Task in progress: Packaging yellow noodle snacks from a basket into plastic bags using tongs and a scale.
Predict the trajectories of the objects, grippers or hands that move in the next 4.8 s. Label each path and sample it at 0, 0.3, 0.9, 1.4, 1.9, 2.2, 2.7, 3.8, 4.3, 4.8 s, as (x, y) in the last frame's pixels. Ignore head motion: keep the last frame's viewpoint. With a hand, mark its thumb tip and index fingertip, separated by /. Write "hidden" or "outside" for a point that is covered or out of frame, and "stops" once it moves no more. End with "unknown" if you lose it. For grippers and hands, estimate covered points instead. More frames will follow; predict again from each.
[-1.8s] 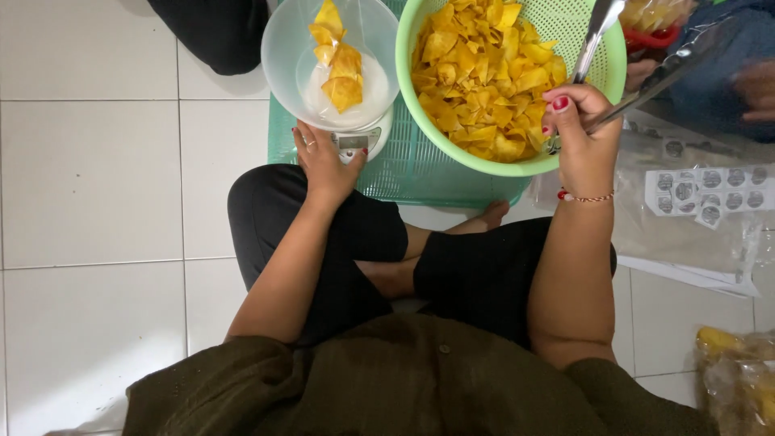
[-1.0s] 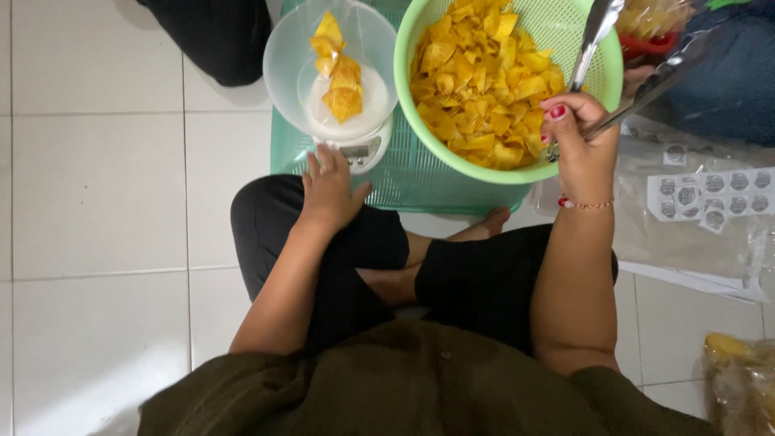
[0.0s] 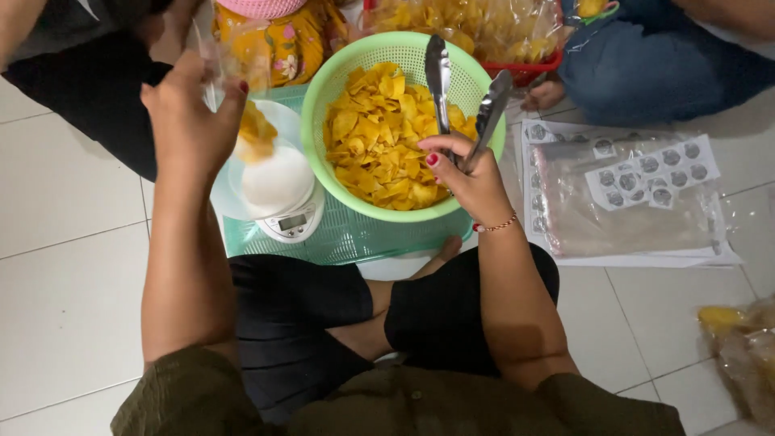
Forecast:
metal tongs: (464, 109) (503, 104) (667, 107) (575, 31) (521, 30) (503, 28) hidden (496, 204) (507, 194) (538, 181)
clear plastic bag of chips: (246, 109) (357, 131) (560, 159) (514, 45) (506, 29) (543, 29) (535, 34) hidden hidden hidden
left hand: (238, 87)/(221, 55) (350, 90)/(332, 27) (461, 177)/(471, 152) (404, 229)/(413, 214) (397, 229)/(408, 216) (406, 235)/(417, 222) (416, 234)/(426, 228) (384, 233)/(396, 229) (350, 246)/(360, 244) (358, 259)/(366, 260)
right hand: (429, 160)/(422, 146) (443, 174)/(439, 130) (590, 154)/(591, 150) (550, 41)/(548, 35) (504, 45)/(501, 33) (508, 42)/(503, 25) (506, 34)/(498, 32) (485, 205)/(504, 202) (503, 209)/(510, 209) (532, 208)/(536, 213)

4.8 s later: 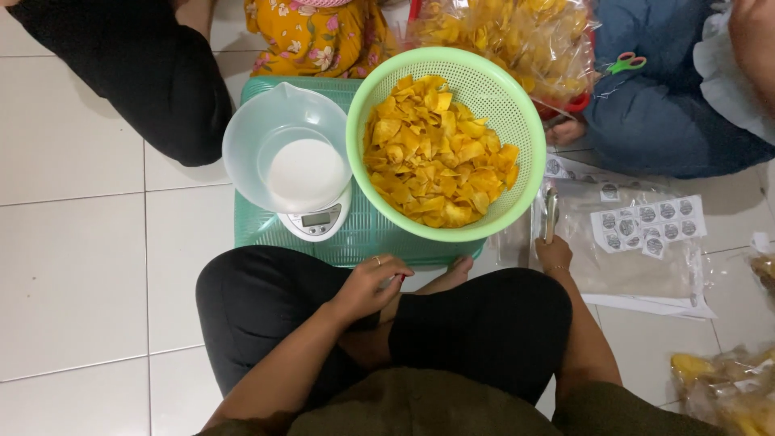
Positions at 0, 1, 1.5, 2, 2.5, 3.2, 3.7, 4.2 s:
metal tongs: (550, 216) (590, 207) (613, 224) (650, 286) (732, 279) (734, 275) (736, 271) (431, 219)
small clear plastic bag: hidden hidden hidden hidden (640, 300) (680, 234) (719, 171) (320, 165)
left hand: (400, 274)/(410, 276) (413, 273)/(425, 276) (521, 290)/(533, 279) (575, 234)/(592, 242) (571, 270)/(589, 268) (552, 228)/(574, 205) (548, 254)/(569, 242) (323, 194)/(334, 188)
right hand: (540, 240)/(542, 245) (563, 230)/(568, 235) (604, 262)/(605, 258) (638, 340)/(638, 321) (694, 313)/(695, 301) outside (659, 283)/(665, 287) (448, 265)/(441, 241)

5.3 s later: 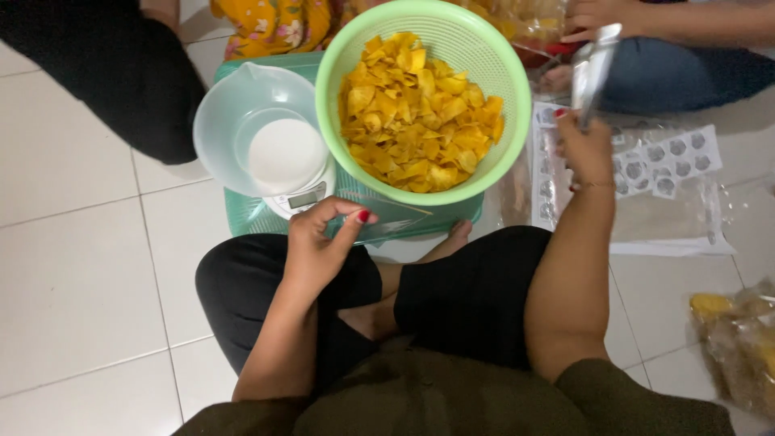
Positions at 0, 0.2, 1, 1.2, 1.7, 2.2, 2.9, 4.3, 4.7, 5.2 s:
metal tongs: (593, 75) (536, 84) (379, 188) (373, 188) (377, 199) (368, 215) (425, 222) (495, 130) (363, 236) (378, 209)
small clear plastic bag: (394, 212) (394, 208) (378, 240) (382, 239) (387, 246) (396, 249) (395, 165) (458, 160) (372, 222) (355, 192)
left hand: (366, 214)/(369, 216) (372, 213)/(373, 216) (374, 225)/(366, 226) (375, 226)/(368, 228) (384, 241)/(375, 237) (388, 246)/(373, 244) (417, 260)/(386, 247) (383, 232)/(385, 237) (348, 234)/(361, 170) (344, 193)/(334, 171)
right hand: (559, 117)/(566, 124) (497, 141)/(488, 128) (391, 234)/(407, 224) (393, 232)/(411, 230) (398, 251)/(404, 242) (390, 248)/(420, 247) (397, 243)/(403, 232) (461, 159)/(455, 142) (376, 234)/(367, 224) (391, 205)/(377, 198)

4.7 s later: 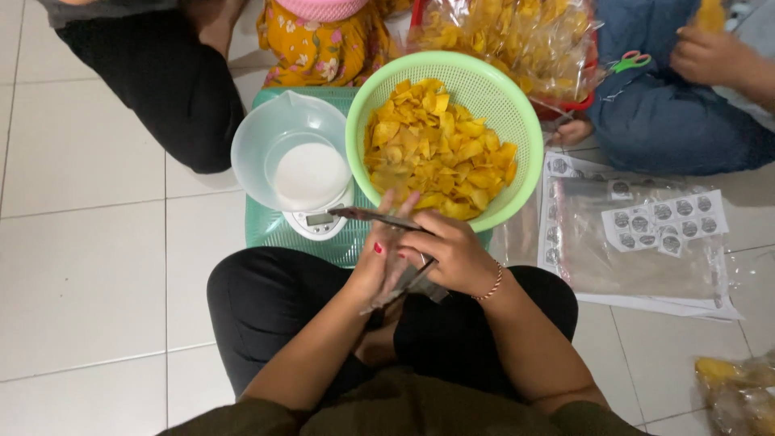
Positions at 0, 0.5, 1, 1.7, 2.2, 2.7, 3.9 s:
metal tongs: (390, 248) (407, 225) (421, 202) (433, 175) (417, 127) (445, 127) (442, 161)
small clear plastic bag: (400, 236) (386, 208) (390, 199) (395, 178) (385, 174) (409, 194) (360, 218)
left hand: (377, 244)/(393, 189) (376, 207)/(367, 187) (384, 195)/(372, 171) (389, 193)/(375, 144) (367, 150)/(354, 133) (399, 169)/(383, 135) (330, 178)/(328, 154)
right hand: (403, 248)/(394, 238) (419, 222)/(407, 214) (421, 203)/(419, 195) (422, 194)/(429, 189) (398, 198)/(426, 172) (446, 181)/(444, 173) (448, 179)/(460, 170)

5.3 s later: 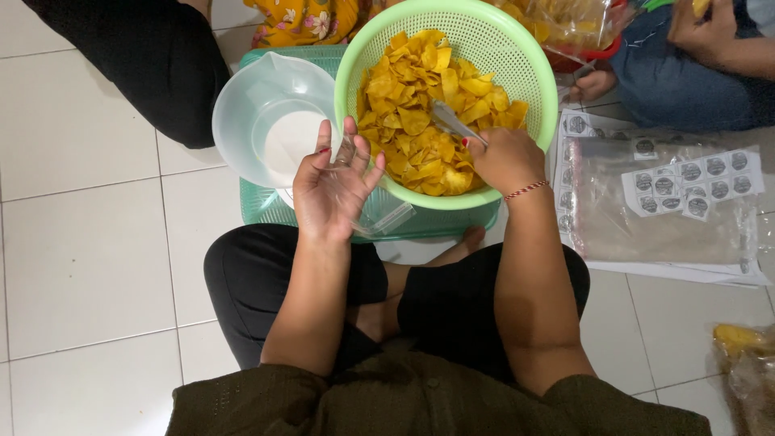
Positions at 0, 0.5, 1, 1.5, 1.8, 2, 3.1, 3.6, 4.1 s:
metal tongs: (458, 126) (454, 127) (427, 133) (428, 131) (433, 135) (430, 141) (453, 154) (447, 142) (498, 153)
small clear plastic bag: (361, 194) (361, 193) (361, 193) (359, 191) (354, 192) (349, 189) (381, 115) (387, 103) (359, 109)
left hand: (327, 155)/(326, 125) (326, 155)/(325, 126) (328, 155)/(325, 125) (327, 156)/(324, 124) (320, 157)/(317, 125) (313, 155)/(306, 127) (365, 93)/(355, 68) (396, 107)/(392, 92) (360, 106)/(364, 96)
right hand: (474, 142)/(478, 158) (474, 146)/(474, 154) (448, 147)/(455, 157) (449, 146)/(455, 159) (452, 151)/(457, 160) (450, 156)/(454, 150) (474, 177)/(477, 143) (469, 173)/(473, 138) (511, 188)/(516, 148)

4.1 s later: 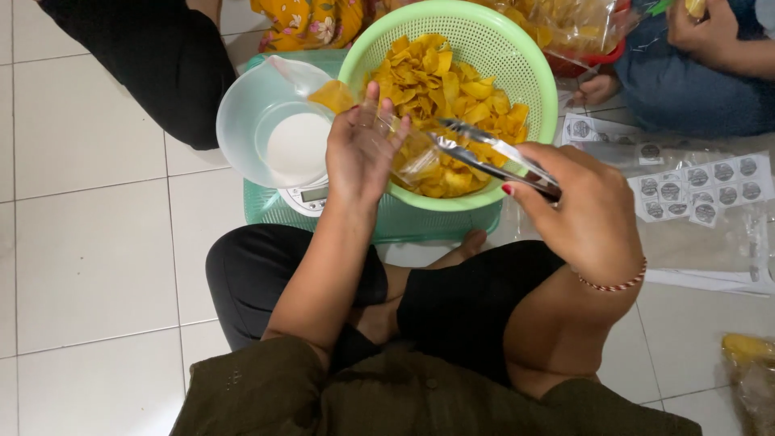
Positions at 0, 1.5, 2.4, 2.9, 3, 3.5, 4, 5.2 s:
metal tongs: (494, 157) (458, 138) (487, 125) (486, 124) (497, 124) (435, 152) (447, 170) (467, 135)
small clear plastic bag: (357, 115) (364, 163) (354, 164) (327, 143) (320, 143) (340, 138) (348, 146) (331, 153)
left hand: (358, 112)/(362, 102) (321, 127)/(332, 117) (311, 132)/(322, 117) (285, 132)/(281, 120) (276, 134)/(267, 122) (285, 129)/(290, 119) (293, 132)/(300, 119) (268, 137)/(276, 130)
right hand: (508, 192)/(512, 152) (475, 160)/(489, 137) (501, 148)/(510, 129) (503, 146)/(503, 132) (516, 151)/(516, 133) (460, 177)/(461, 149) (469, 190)/(467, 167) (488, 153)/(486, 142)

